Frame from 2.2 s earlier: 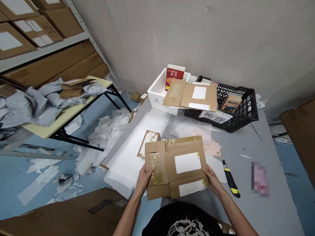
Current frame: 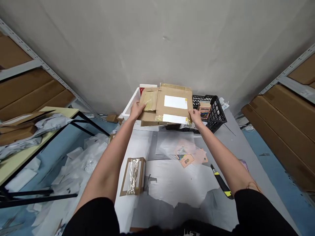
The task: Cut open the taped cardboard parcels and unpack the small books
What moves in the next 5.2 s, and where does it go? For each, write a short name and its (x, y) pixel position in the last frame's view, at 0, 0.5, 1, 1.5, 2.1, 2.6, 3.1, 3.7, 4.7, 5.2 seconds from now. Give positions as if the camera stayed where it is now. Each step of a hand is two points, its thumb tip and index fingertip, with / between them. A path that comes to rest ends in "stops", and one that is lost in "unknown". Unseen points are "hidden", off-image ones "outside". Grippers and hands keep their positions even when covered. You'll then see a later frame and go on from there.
flattened cardboard box with white labels: (166, 105) (166, 112) (165, 114) (164, 109) (164, 112) (165, 109) stops
small taped cardboard parcel: (133, 176) (133, 176) (133, 176) (133, 176) (133, 176) (136, 171) (160, 169) (195, 170) (197, 169) (195, 172)
black and yellow utility knife: (221, 182) (221, 182) (221, 182) (221, 182) (221, 182) (221, 182) (221, 182) (220, 176) (221, 179) (217, 174)
left hand: (146, 105)/(141, 103) (150, 116)/(141, 115) unknown
right hand: (189, 109)/(188, 112) (184, 114)/(188, 112) (184, 116)/(185, 116) (184, 112)/(185, 109) (187, 110)/(190, 110) (170, 165)/(168, 161) (206, 173)/(207, 167) (225, 185)/(224, 179) (246, 173)/(243, 168) (219, 177)/(220, 170)

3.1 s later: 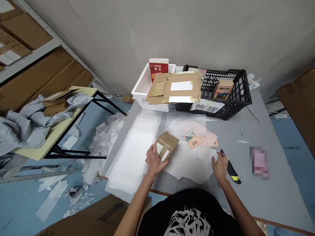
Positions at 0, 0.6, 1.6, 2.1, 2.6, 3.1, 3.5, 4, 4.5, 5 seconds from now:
small taped cardboard parcel: (164, 147) (200, 153) (201, 152) (199, 154) (196, 155) (203, 151) stops
black and yellow utility knife: (231, 170) (228, 161) (229, 164) (225, 159) (230, 158) (231, 157) (224, 157) (222, 152) (218, 151) (217, 150)
left hand: (166, 157)/(154, 142) (197, 165)/(192, 148) (198, 163)/(192, 147) (195, 167)/(189, 151) (194, 169)/(186, 152) (202, 162)/(199, 144) (203, 162)/(200, 145) (203, 161)/(201, 144) (200, 162)/(198, 145) (198, 163)/(197, 146)
right hand: (213, 157)/(214, 152) (231, 170)/(232, 165) (260, 163)/(258, 158) (226, 162)/(229, 156) (233, 162)/(230, 155) (237, 160)/(231, 153) (232, 159)/(225, 151) (229, 155)/(222, 147) (226, 151)/(218, 146) (225, 149)/(215, 146)

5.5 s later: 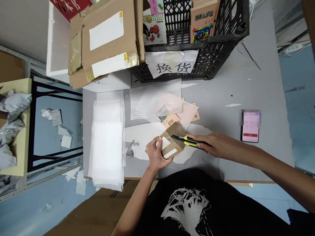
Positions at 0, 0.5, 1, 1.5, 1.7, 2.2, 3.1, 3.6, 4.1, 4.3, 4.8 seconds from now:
small taped cardboard parcel: (170, 141) (172, 141) (172, 141) (171, 135) (176, 133) (197, 134) (198, 134) (198, 134) (201, 137) (200, 135) (184, 134)
black and yellow utility knife: (190, 142) (194, 146) (197, 149) (213, 140) (219, 136) (201, 130) (203, 141) (209, 164) (251, 168) (250, 159) (222, 148)
left hand: (171, 154)/(161, 137) (171, 154)/(162, 137) (171, 153)/(162, 137) (175, 145)/(162, 130) (185, 136)/(166, 125) (195, 136)/(185, 123) (193, 136)/(184, 124) (193, 136)/(184, 124) (195, 135)/(208, 128) (198, 138)/(213, 137) (184, 147)/(178, 121)
right hand: (198, 144)/(188, 137) (202, 149)/(191, 141) (205, 154)/(194, 145) (222, 152)/(214, 137) (223, 148)/(223, 129) (207, 142)/(204, 127) (212, 159)/(204, 140) (222, 186)/(209, 163) (258, 190)/(256, 166) (254, 173)/(252, 160) (231, 162)/(223, 144)

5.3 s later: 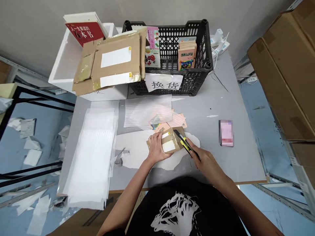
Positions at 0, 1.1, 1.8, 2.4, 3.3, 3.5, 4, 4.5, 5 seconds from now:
small taped cardboard parcel: (169, 141) (172, 142) (172, 141) (171, 138) (177, 149) (178, 149) (174, 150) (178, 151) (181, 154)
black and yellow utility knife: (186, 144) (191, 152) (194, 158) (204, 157) (202, 143) stops
small orange books in translucent wrap: hidden hidden hidden hidden hidden hidden (171, 147) (176, 150) (180, 152)
left hand: (172, 152)/(163, 131) (175, 152)/(166, 131) (176, 151)/(168, 130) (176, 149)/(166, 129) (174, 149)/(167, 138) (172, 149)/(169, 139) (163, 148)/(164, 149) (162, 149)/(162, 147) (181, 137)/(184, 133)
right hand: (192, 152)/(186, 140) (199, 161)/(191, 148) (203, 168)/(194, 154) (213, 169)/(206, 153) unknown

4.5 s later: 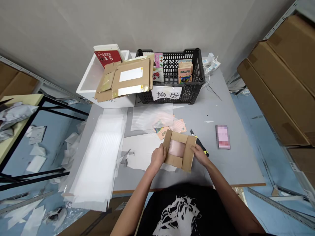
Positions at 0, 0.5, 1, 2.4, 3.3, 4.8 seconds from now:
small taped cardboard parcel: (178, 150) (181, 152) (175, 149) (159, 134) (161, 128) (188, 157)
small orange books in translucent wrap: (177, 149) (180, 150) (174, 147) hidden (155, 140) (155, 140)
left hand: (164, 148)/(164, 147) (180, 137)/(184, 134) (166, 135)/(163, 140) (146, 135)/(147, 132) (138, 130)/(133, 124) (177, 156)/(171, 148)
right hand: (189, 145)/(185, 143) (189, 144)/(187, 142) (191, 156)/(193, 152) (180, 145)/(170, 145) (183, 124)/(180, 124) (192, 172)/(198, 162)

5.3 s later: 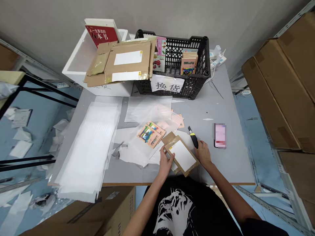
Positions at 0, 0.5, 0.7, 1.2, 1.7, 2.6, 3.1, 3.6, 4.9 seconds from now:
small taped cardboard parcel: (182, 154) (181, 154) (179, 154) (179, 153) (180, 154) (183, 156) (184, 157) (184, 158) (175, 146)
black and yellow utility knife: (194, 139) (174, 129) (158, 129) (160, 138) (164, 146) (176, 160) (199, 185) (225, 223) (244, 123)
right hand: (197, 147)/(197, 140) (196, 151)/(193, 139) (190, 159)/(184, 147) (191, 165)/(181, 150) (193, 169)/(182, 154) (198, 176)/(188, 160) (212, 204)/(200, 180) (223, 211)/(214, 187) (207, 155)/(201, 146)

